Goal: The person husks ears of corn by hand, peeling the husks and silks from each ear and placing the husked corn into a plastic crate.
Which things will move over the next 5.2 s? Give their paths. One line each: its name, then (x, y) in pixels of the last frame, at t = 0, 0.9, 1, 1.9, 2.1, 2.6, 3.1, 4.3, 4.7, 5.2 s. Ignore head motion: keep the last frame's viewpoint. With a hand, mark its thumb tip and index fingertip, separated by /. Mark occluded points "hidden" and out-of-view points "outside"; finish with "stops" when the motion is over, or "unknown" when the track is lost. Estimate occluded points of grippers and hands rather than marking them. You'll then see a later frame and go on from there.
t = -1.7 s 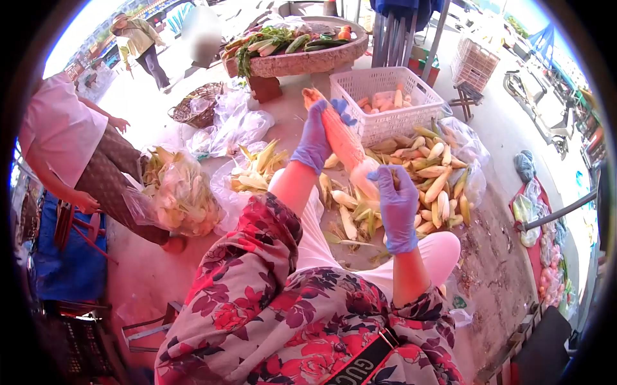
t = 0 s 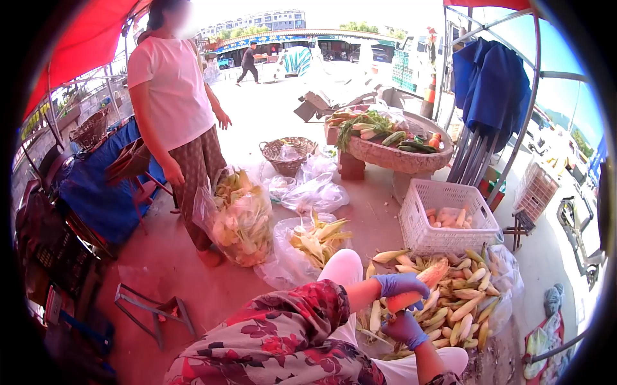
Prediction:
long pale ear of corn: (417, 285) (390, 306) (383, 312) (397, 277) (396, 281) (403, 287) (399, 290) (385, 314) (419, 300) (442, 296)
bunch of outer corn husks: hidden (377, 192) (323, 213) (310, 241) (310, 241) (310, 241) (310, 241) hidden hidden hidden
left hand: (428, 294)/(425, 297) (404, 294)/(406, 296) (402, 289)/(407, 290) (400, 241)/(412, 244) (396, 241)/(409, 241) (409, 247)/(422, 247) (409, 251)/(417, 259) (409, 290)/(399, 300) (408, 267)/(412, 273) (411, 299)/(408, 305)
right hand: (388, 318)/(390, 310) (375, 194)/(396, 175) (342, 216)/(362, 188) (396, 287)/(396, 280) (399, 291)/(394, 287) (409, 297)/(394, 296) (396, 300)/(396, 293) (387, 323)/(396, 309) (409, 309)/(429, 290) (461, 294)/(446, 281)

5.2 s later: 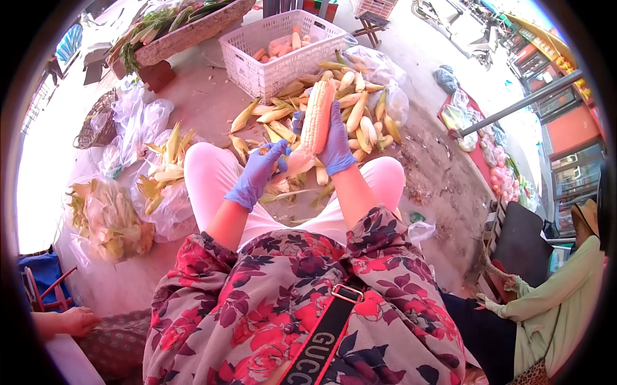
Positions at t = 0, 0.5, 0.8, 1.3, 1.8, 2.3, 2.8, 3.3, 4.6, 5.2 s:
long pale ear of corn: (317, 117) (296, 140) (260, 125) (299, 125) (368, 122) (333, 152) (279, 112) hidden hidden hidden
short plump ear of corn: hidden hidden hidden (264, 155) (264, 155) (264, 155) (264, 155) (264, 155) (299, 129) (283, 131)
small bunch of thin inner corn husks: hidden hidden (274, 173) (288, 155) (197, 134) hidden hidden hidden hidden hidden
left hand: (283, 145)/(287, 152) (296, 161)/(298, 159) (256, 128)/(276, 133) (305, 164)/(290, 150) (209, 127)/(216, 129) (155, 148)/(149, 144) (210, 85)/(209, 81) (211, 83)/(213, 81) (307, 129)/(290, 108) (273, 100)/(275, 99)
right hand: (339, 102)/(310, 99) (310, 105)/(309, 97) (293, 152)/(288, 155) (295, 131)/(291, 130) (378, 111)/(364, 110) (333, 146)/(323, 153) (278, 104)/(277, 113) (264, 136)/(267, 135) (322, 85)/(306, 82) (325, 111)/(315, 115)

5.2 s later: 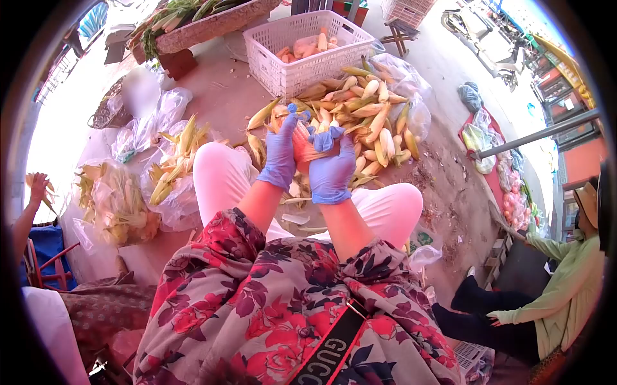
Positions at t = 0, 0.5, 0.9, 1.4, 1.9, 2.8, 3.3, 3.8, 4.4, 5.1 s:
short plump ear of corn: (301, 141) (296, 115) (305, 122) (316, 125) (327, 125) (286, 122) (277, 126) (296, 122) (338, 106) (270, 93)
left hand: (292, 113)/(295, 110) (268, 82)/(299, 80) (280, 92)/(305, 88) (272, 104)/(286, 99) (328, 114)/(331, 98) (249, 113)/(262, 110) (240, 115)/(247, 115) (290, 124)/(288, 122) (292, 146)/(283, 124) (256, 92)/(291, 92)
right hand: (346, 132)/(335, 135) (295, 146)/(315, 131) (305, 151)/(313, 134) (318, 153)/(312, 143) (308, 149)/(319, 139) (281, 147)/(275, 136) (264, 156)/(265, 137) (305, 114)/(289, 114) (341, 80)/(344, 82) (315, 134)/(311, 126)

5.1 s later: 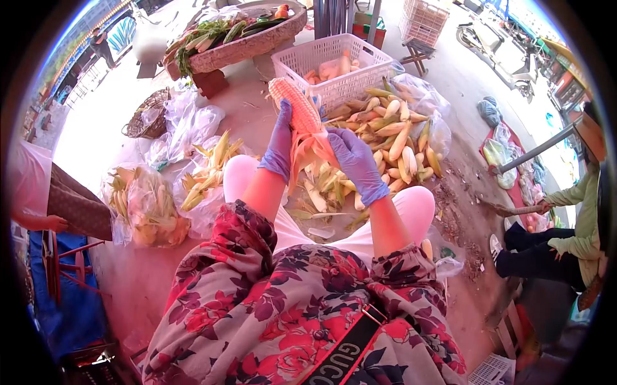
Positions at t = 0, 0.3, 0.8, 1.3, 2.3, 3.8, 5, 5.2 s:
short plump ear of corn: (296, 108) (314, 116) (311, 137) (314, 139) (227, 176) (367, 115) (318, 69) hidden
bunch of long yellow corn husks: hidden hidden hidden (337, 184) (369, 59) (208, 173) stops
left hand: (283, 102)/(313, 104) (325, 128)/(314, 106) (321, 149)/(309, 121) (318, 145)/(309, 120) (207, 156)/(244, 153) (167, 150)/(170, 146) (258, 115)/(252, 111) (263, 114)/(256, 109)
right hand: (333, 138)/(330, 132) (313, 141)/(320, 109) (312, 158)/(314, 131) (314, 174)/(310, 137) (350, 53)/(341, 45) (368, 117)/(359, 113) (321, 55)/(313, 62) (305, 93)/(305, 100)

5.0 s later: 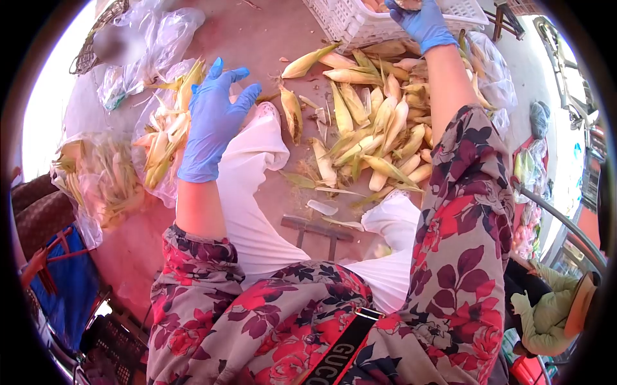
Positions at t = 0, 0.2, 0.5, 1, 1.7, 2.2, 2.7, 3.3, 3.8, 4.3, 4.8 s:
slender ear of corn with browned husk: (291, 112) (291, 112) (291, 107) (358, 139) outside outside outside outside outside outside outside
left hand: (257, 90)/(243, 72) (269, 93)/(253, 72) (267, 98)/(261, 71) (332, 148)/(339, 95) (366, 320)/(354, 326) outside (267, 227)/(307, 231) outside outside outside outside/(389, 384)
right hand: outside (358, 26)/(351, 32) (286, 133)/(302, 132) (370, 130)/(377, 119) (416, 279)/(399, 272) (441, 331)/(427, 328) (361, 380)/(347, 372) (336, 352)/(366, 338) (340, 363)/(370, 352) (340, 355)/(357, 345) (344, 367)/(338, 352)

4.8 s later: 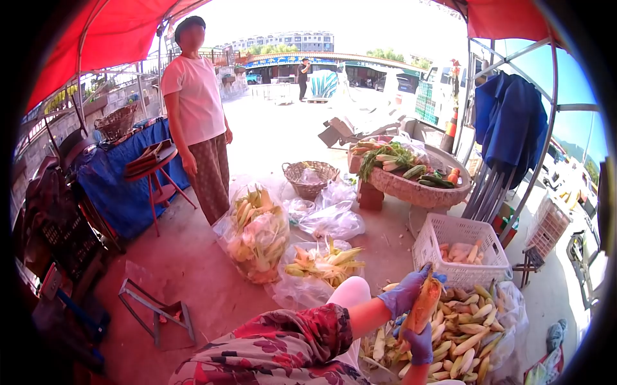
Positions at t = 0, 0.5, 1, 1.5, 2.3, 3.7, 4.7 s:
slender ear of corn with browned husk: (424, 303) (427, 303) (425, 311) (436, 324) (453, 320) (436, 301) (340, 252)
bunch of pale corn husks with stalk: hidden hidden hidden hidden hidden (402, 348) (461, 310)
left hand: (427, 264)/(439, 274) (430, 269)/(443, 275) (425, 274)/(438, 281) (442, 293)/(445, 300) (446, 339)/(451, 324) (443, 318)/(443, 305) (342, 243)/(349, 243)
right hand: (406, 332)/(407, 319) (409, 335)/(409, 320) (414, 337)/(419, 317) (463, 303)/(457, 300) (484, 317)/(477, 314) (411, 330)/(422, 317) (473, 296)/(479, 292)

